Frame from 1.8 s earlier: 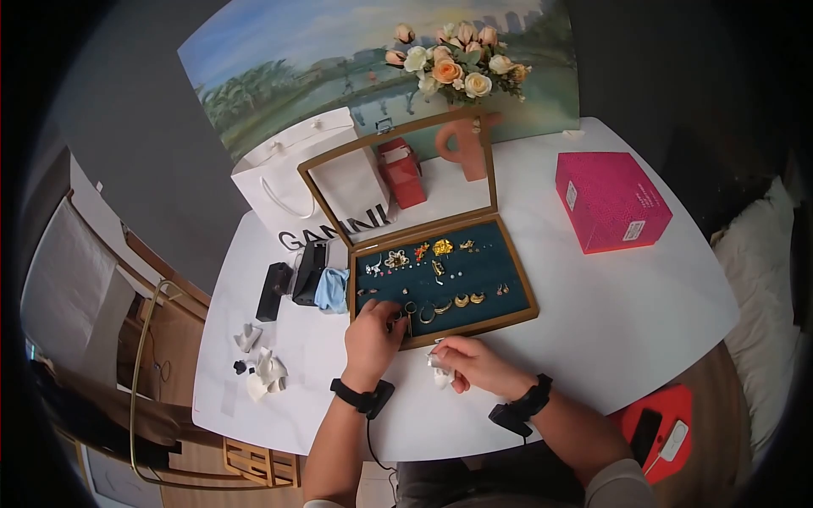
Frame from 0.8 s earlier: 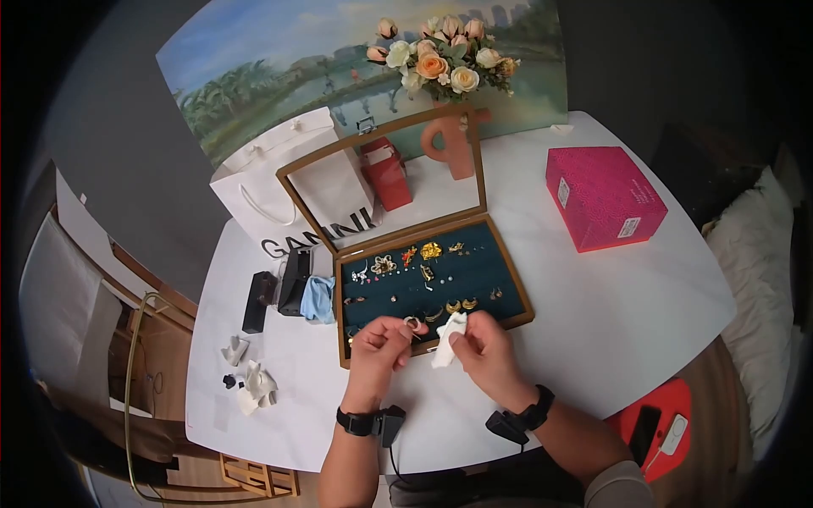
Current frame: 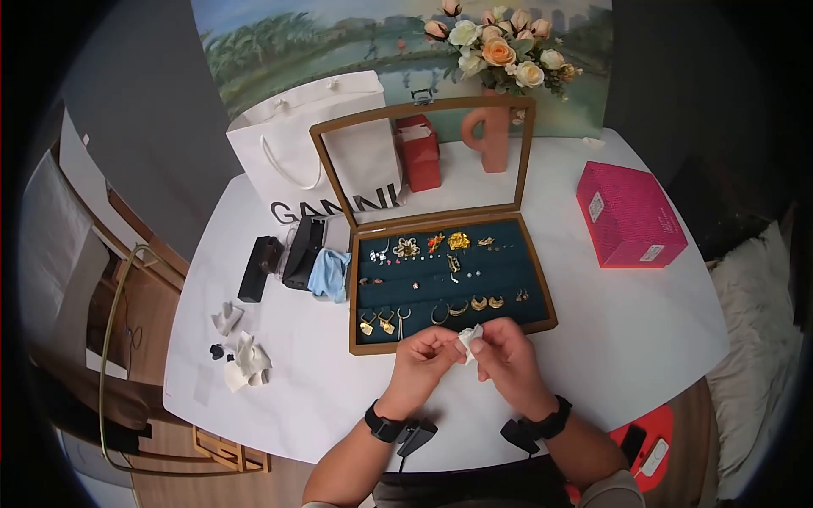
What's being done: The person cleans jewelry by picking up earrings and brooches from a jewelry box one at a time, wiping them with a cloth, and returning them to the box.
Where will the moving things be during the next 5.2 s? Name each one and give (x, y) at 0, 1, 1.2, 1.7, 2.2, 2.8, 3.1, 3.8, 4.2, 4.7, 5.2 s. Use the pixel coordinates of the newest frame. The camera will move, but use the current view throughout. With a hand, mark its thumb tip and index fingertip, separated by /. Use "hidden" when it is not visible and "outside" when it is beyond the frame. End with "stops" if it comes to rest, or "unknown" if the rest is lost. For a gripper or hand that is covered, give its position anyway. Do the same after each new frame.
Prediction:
white polishing cloth: (470, 342) (476, 339) (485, 329) (485, 329) (485, 330) (485, 330) (495, 337) (486, 338) (476, 343) (477, 336) (458, 361)
hoop earring with long tassels: (459, 343) (465, 343) (405, 311) hidden hidden (421, 318) stops
hoop earring with long tassels: (403, 320) (403, 320) (403, 320) (403, 320) (403, 320) (403, 320) (403, 320) (394, 292) (456, 345) (467, 354) (441, 354)
left hand: (460, 346)/(463, 343) (460, 345)/(462, 346) (409, 314)/(408, 313) (417, 298)/(418, 297) (416, 322)/(426, 313) (424, 337)/(423, 331) (399, 329)/(389, 332) (398, 304)/(393, 307) (446, 361)/(457, 351) (464, 364)/(466, 365) (453, 355)/(457, 359)
right hand: (477, 339)/(478, 342) (486, 332)/(485, 346) (493, 324)/(493, 340) (493, 327)/(494, 340) (493, 328)/(493, 340) (493, 327)/(492, 341) (510, 323)/(494, 337) (506, 324)/(479, 339) (487, 332)/(479, 347) (486, 336)/(477, 342) (467, 349)/(463, 349)

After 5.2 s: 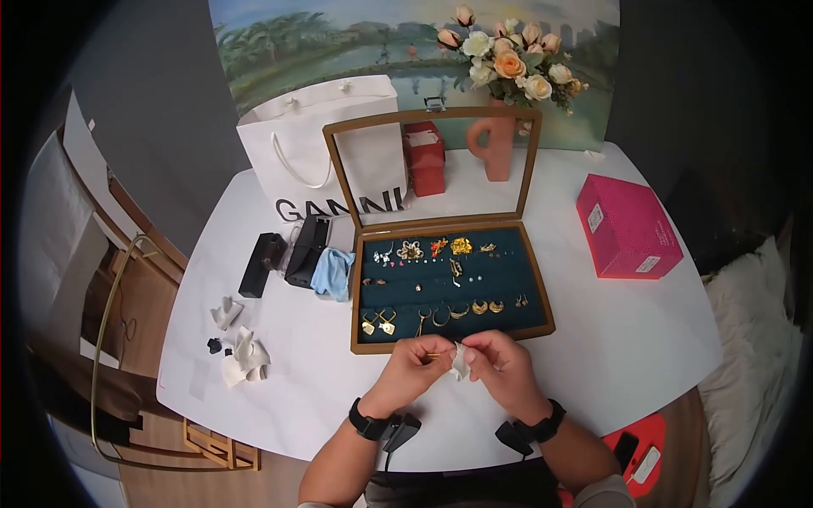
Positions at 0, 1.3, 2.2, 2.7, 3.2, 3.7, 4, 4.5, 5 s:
white polishing cloth: (460, 361) (473, 348) (468, 353) (468, 351) (457, 365) (440, 375) stops
hoop earring with long tassels: (443, 354) (452, 335) (421, 326) (406, 322) stops
left hand: (455, 355)/(458, 360) (443, 341)/(448, 341) (403, 318)/(412, 311) (398, 334)/(409, 325) (388, 323)/(382, 314) (387, 319)/(382, 318) (383, 313)/(378, 315) (404, 321)/(395, 302) (460, 388)/(452, 347)
right hand: (470, 349)/(465, 349) (481, 338)/(474, 353) (483, 340)/(477, 358) (483, 338)/(477, 356) (464, 357)/(471, 365) (462, 363)/(468, 365) (474, 355)/(470, 349) (553, 398)/(542, 373) (602, 447)/(602, 433)

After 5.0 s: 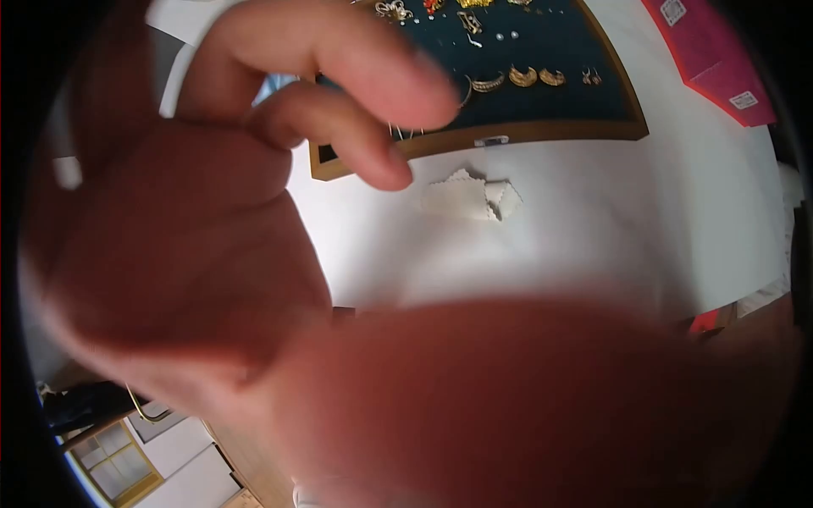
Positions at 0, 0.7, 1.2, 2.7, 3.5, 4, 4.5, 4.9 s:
white polishing cloth: (471, 198) (471, 198) (471, 198) (471, 198) (471, 198) (471, 198) (440, 206) (464, 181)
gold square earring with pendant: (357, 119) (357, 119) (357, 119) (357, 119) (357, 119) (357, 119) (340, 88) (324, 59)

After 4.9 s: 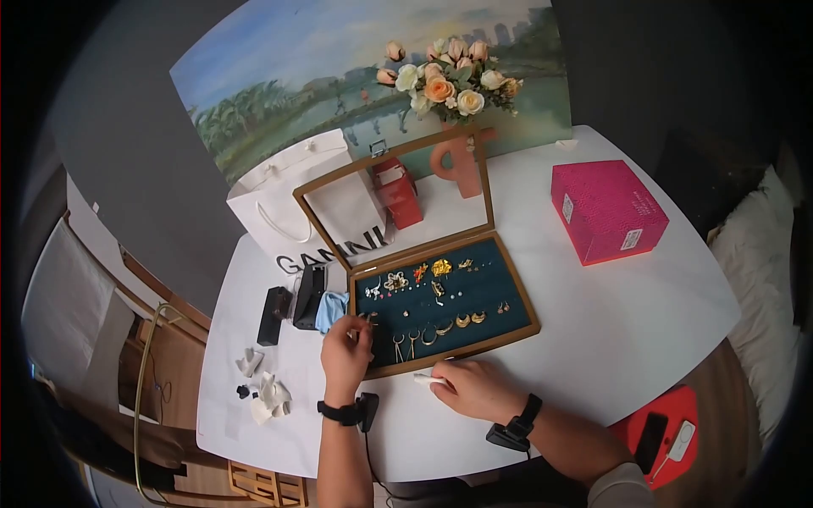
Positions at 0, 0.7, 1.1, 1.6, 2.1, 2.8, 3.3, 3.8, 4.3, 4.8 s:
white polishing cloth: (429, 380) (441, 353) (446, 355) (432, 357) (435, 353) (434, 361) (431, 361) (430, 361) (432, 360) (452, 354)
gold square earring with pendant: (368, 320) (427, 365) (440, 362) (424, 363) (420, 356) hidden hidden (382, 347) stops
gold square earring with pendant: (367, 349) (367, 349) (367, 349) (367, 349) (367, 349) (367, 349) (367, 349) (367, 349) (385, 349) (408, 349)
left hand: (368, 328)/(367, 332) (420, 364)/(419, 361) (439, 367)/(439, 361) (438, 368)/(439, 367) (407, 356)/(409, 355) (383, 344)/(387, 338) (382, 358)/(386, 349) (362, 356)/(358, 354) (363, 337)/(360, 336) (397, 342)/(404, 351)
right hand: (436, 385)/(442, 380) (444, 353)/(450, 350) (445, 358)/(450, 350) (437, 361)/(444, 351) (439, 362)/(445, 360) (443, 367)/(451, 370) (440, 367)/(449, 370) (438, 367)/(445, 370) (441, 367)/(447, 368) (456, 346)/(457, 350)

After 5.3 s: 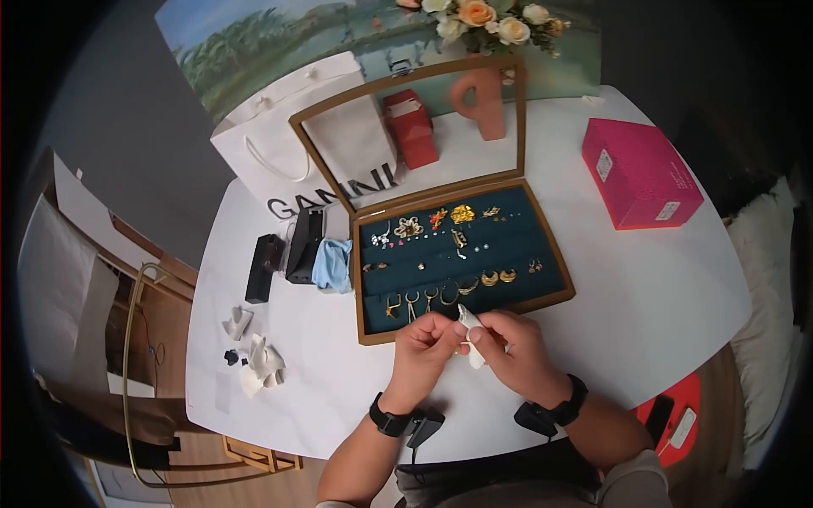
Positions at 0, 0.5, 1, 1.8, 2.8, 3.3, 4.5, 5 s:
white polishing cloth: (471, 334) (487, 321) (473, 330) (480, 333) (475, 338) (475, 340) (465, 336) (481, 336)
left hand: (461, 328)/(461, 335) (461, 334)/(464, 338) (459, 331)/(461, 334) (468, 341)/(471, 336) (464, 333)/(469, 336) (461, 331)/(464, 335) (471, 348)/(473, 346) (462, 334)/(463, 336)
right hand: (477, 330)/(477, 329) (488, 317)/(486, 320) (485, 325)/(478, 335) stops

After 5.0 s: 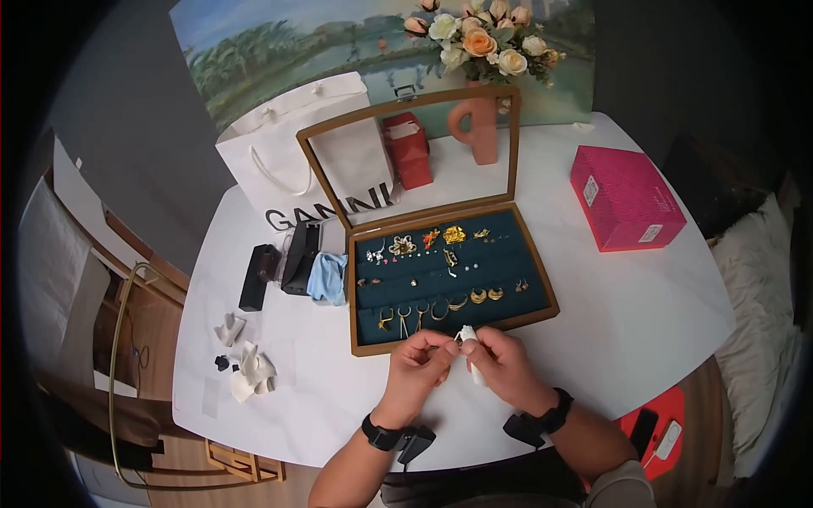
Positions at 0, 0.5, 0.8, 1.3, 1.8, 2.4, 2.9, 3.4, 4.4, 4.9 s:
white polishing cloth: (470, 348) (481, 342) (479, 347) (476, 358) (478, 352) (476, 352) (476, 352) (476, 351) (481, 335) (473, 340)
gold square earring with pendant: (385, 319) (385, 319) (385, 319) (385, 319) (385, 319) (385, 319) (385, 319) (409, 322) (467, 330) (461, 340)
gold square earring with pendant: (457, 340) (469, 355) (460, 343) (459, 342) (365, 314) hidden hidden hidden (374, 313) (374, 313)
left hand: (452, 346)/(453, 348) (460, 357)/(463, 357) (450, 346)/(451, 348) (452, 346)/(453, 349) (363, 321)/(364, 320) (370, 322)/(372, 318) (375, 336)/(373, 331) (384, 321)/(384, 314) (479, 337)/(481, 335) (459, 338)/(466, 338)
right hand: (471, 341)/(469, 352) (479, 334)/(477, 348) (476, 337)/(475, 351) (473, 339)/(472, 356) (473, 341)/(472, 354) (471, 344)/(475, 355) (472, 344)/(476, 353) (472, 342)/(476, 352) (488, 330)/(476, 315) (478, 337)/(479, 341)

